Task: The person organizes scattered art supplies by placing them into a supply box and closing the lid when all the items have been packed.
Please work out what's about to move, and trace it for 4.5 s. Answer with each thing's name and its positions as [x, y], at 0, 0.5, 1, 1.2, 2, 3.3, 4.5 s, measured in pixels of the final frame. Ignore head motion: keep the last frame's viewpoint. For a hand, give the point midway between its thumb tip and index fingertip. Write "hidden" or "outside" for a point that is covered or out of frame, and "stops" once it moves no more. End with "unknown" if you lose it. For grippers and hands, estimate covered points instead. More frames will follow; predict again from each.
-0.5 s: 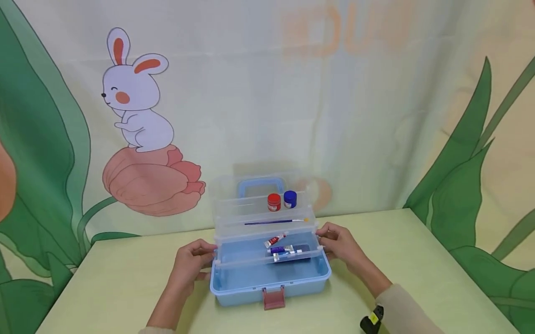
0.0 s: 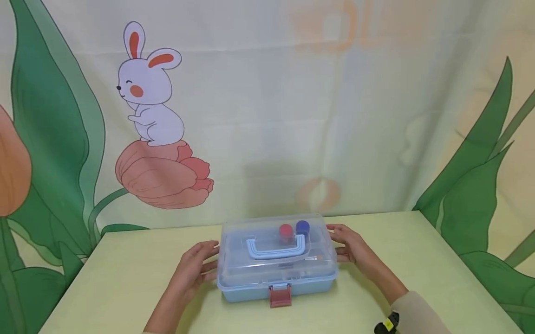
blue supply box with clear lid: [277, 259] [276, 257] [277, 266] [275, 269] [274, 276] [278, 273] hidden
left hand: [217, 235] [220, 237] [218, 246] [217, 250] [215, 255] [220, 251] unknown
right hand: [315, 223] [313, 226] [315, 233] [314, 236] [315, 241] [273, 322] unknown

